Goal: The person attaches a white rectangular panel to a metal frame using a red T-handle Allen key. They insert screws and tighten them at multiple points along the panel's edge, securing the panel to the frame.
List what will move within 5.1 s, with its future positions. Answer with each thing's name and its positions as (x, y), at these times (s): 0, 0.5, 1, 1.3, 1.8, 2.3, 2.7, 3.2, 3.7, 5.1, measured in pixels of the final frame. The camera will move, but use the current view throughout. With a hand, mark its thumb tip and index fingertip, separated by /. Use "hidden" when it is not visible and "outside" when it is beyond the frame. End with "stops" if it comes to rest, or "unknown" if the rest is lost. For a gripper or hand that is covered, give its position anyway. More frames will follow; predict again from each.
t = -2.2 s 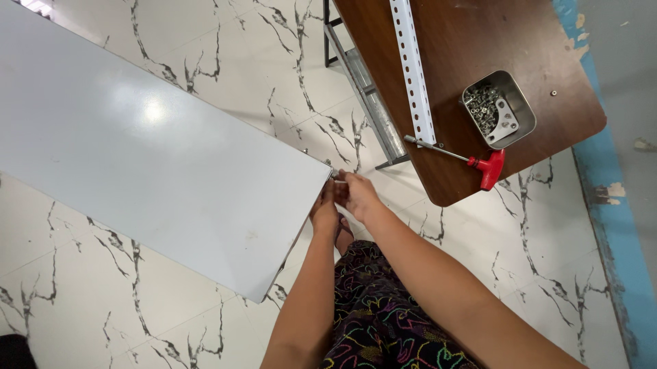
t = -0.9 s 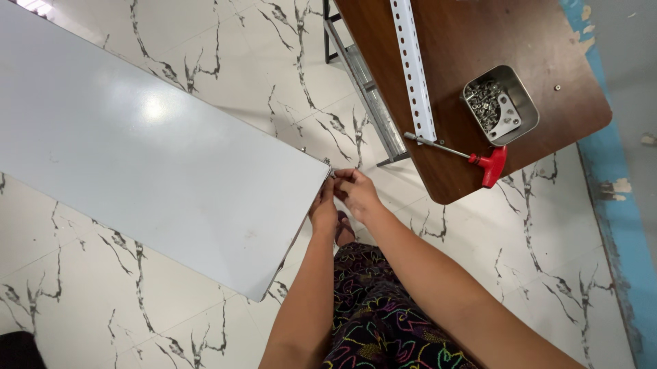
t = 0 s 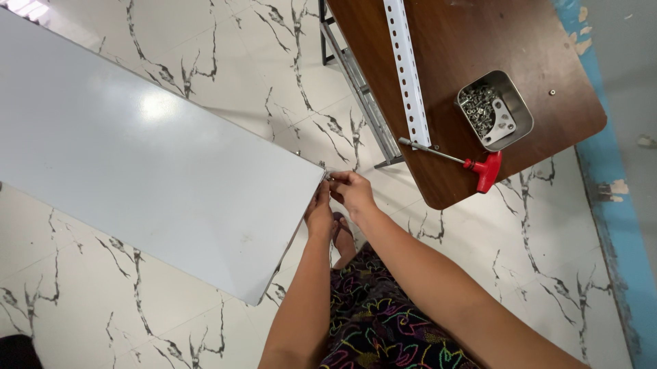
right hand: (334, 183)/(333, 175) (440, 142)/(441, 143) (352, 187)/(349, 180) (332, 186)/(330, 183) (330, 182)/(337, 179) (314, 195)/(332, 165) (313, 187)/(326, 171) (314, 185)/(322, 168) (319, 179)/(327, 176) (410, 160)/(411, 159)

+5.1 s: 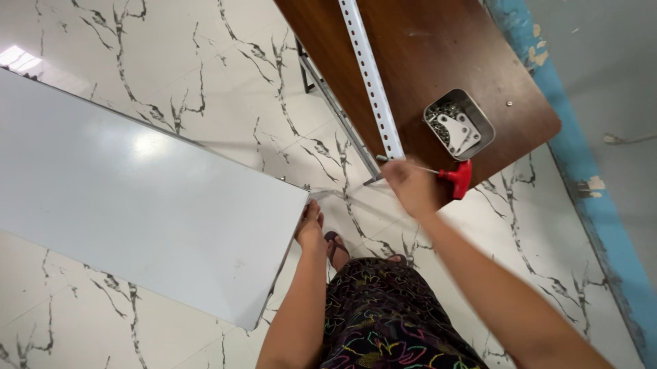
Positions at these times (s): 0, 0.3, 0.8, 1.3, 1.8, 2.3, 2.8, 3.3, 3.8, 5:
white rectangular shelf panel: (139, 193) (135, 193) (133, 192) (145, 196) (137, 195) (151, 207) (161, 212) (214, 158) (247, 120) (234, 129)
left hand: (314, 204)/(311, 205) (314, 203)/(313, 204) (315, 203)/(312, 202) (319, 203)/(316, 204) (325, 204)/(325, 201) (244, 260)/(244, 249) (199, 274)/(214, 287) (207, 225)/(211, 244) (209, 181)/(211, 203) (329, 249)/(332, 245)
right hand: (388, 174)/(389, 173) (320, 216)/(323, 204) (319, 211)/(319, 204) (444, 132)/(453, 128) (294, 190)/(310, 175) (295, 181)/(313, 191) (299, 196)/(317, 198) (331, 205)/(346, 212) (336, 209)/(342, 220) (335, 193)/(338, 202)

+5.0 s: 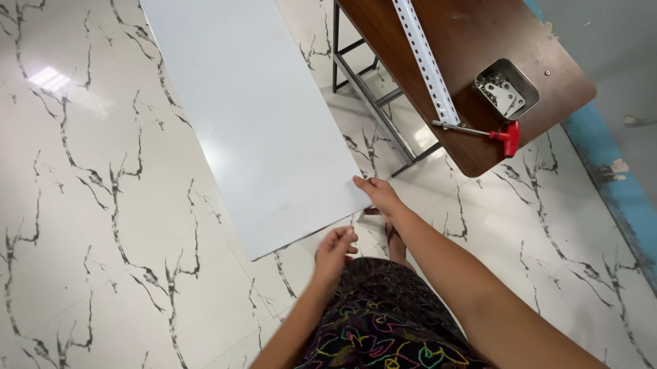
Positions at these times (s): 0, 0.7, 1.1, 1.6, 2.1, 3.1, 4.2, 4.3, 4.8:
white rectangular shelf panel: (257, 118) (240, 145) (231, 148) (230, 154) (231, 168) (236, 177) (229, 179) stops
red T-handle wrench: (492, 134) (492, 134) (479, 150) (481, 174) (454, 219) (403, 205) (414, 204) (413, 192) (398, 204)
left hand: (351, 231)/(354, 229) (330, 212)/(334, 216) (322, 210)/(321, 213) (320, 214)/(312, 214) (315, 214)/(311, 215) stops
right hand: (355, 177)/(357, 188) (370, 192)/(372, 189) (480, 152)/(510, 143) (475, 167)/(477, 157) (449, 180)/(441, 197) (401, 161)/(401, 180) (418, 180)/(418, 168) (424, 167)/(422, 168) (404, 164)/(406, 180)

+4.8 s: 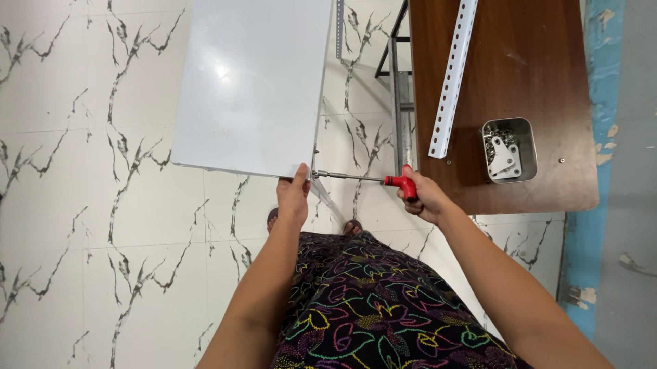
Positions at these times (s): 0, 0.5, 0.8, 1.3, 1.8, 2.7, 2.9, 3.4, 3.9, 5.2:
white rectangular shelf panel: (253, 84) (254, 83) (252, 83) (252, 84) (252, 87) (254, 98) (254, 98) (258, 97) (263, 88) (257, 85)
red T-handle wrench: (386, 180) (383, 179) (387, 180) (390, 184) (385, 182) (392, 189) (398, 189) (399, 183) (396, 184) (394, 184)
left hand: (303, 166)/(299, 166) (304, 165)/(300, 166) (303, 167)/(299, 167) (303, 167)/(301, 169) (302, 166)/(300, 167) (307, 169)/(307, 169) (308, 167)/(308, 168) (315, 171)/(311, 170) (315, 170)/(313, 167) (306, 168)/(304, 167)
right hand: (408, 167)/(401, 182) (402, 170)/(400, 180) (400, 192)/(405, 176) (411, 175)/(406, 186) (404, 171)/(401, 192) (410, 195)/(412, 190) (424, 183)/(412, 190) (424, 173)/(413, 185) (422, 174)/(412, 186) (418, 177)/(409, 185)

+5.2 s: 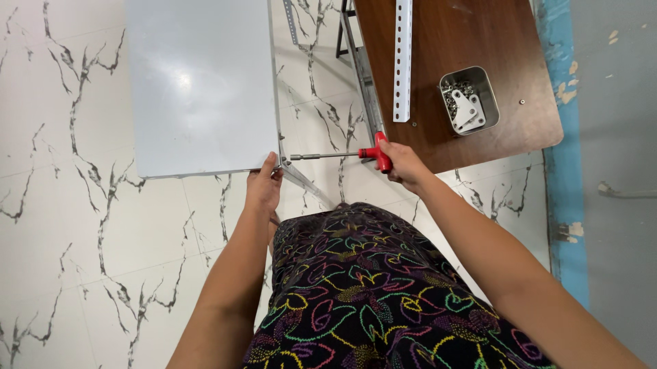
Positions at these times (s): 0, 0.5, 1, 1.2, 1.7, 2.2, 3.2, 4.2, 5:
white rectangular shelf panel: (203, 84) (203, 86) (206, 83) (206, 83) (205, 81) (206, 79) (207, 71) (210, 75) (207, 99)
red T-handle wrench: (360, 154) (352, 153) (358, 153) (374, 147) (355, 153) (354, 152) (446, 154) (440, 150) (440, 150)
right hand: (381, 141)/(375, 152) (370, 139)/(368, 156) (373, 162)/(377, 145) (394, 141)/(392, 147) (375, 140)/(370, 152) (371, 136)/(371, 153) (471, 153)/(458, 160) (297, 156)/(300, 162) (286, 155)/(289, 162)

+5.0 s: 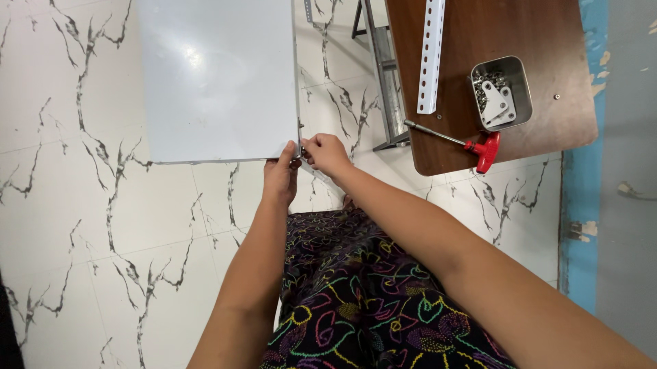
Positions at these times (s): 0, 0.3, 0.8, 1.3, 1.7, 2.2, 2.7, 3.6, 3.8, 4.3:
white rectangular shelf panel: (221, 79) (222, 80) (222, 77) (221, 74) (221, 74) (223, 74) (222, 73) (225, 62) (224, 62) (223, 69)
right hand: (303, 143)/(306, 150) (304, 145)/(305, 143) (306, 145)/(306, 143) (304, 146)/(306, 147) (305, 142)/(309, 156) (309, 139)/(311, 152) (306, 152)/(306, 148) (488, 107)/(501, 100) (383, 132)/(383, 125) (308, 152)/(306, 150)

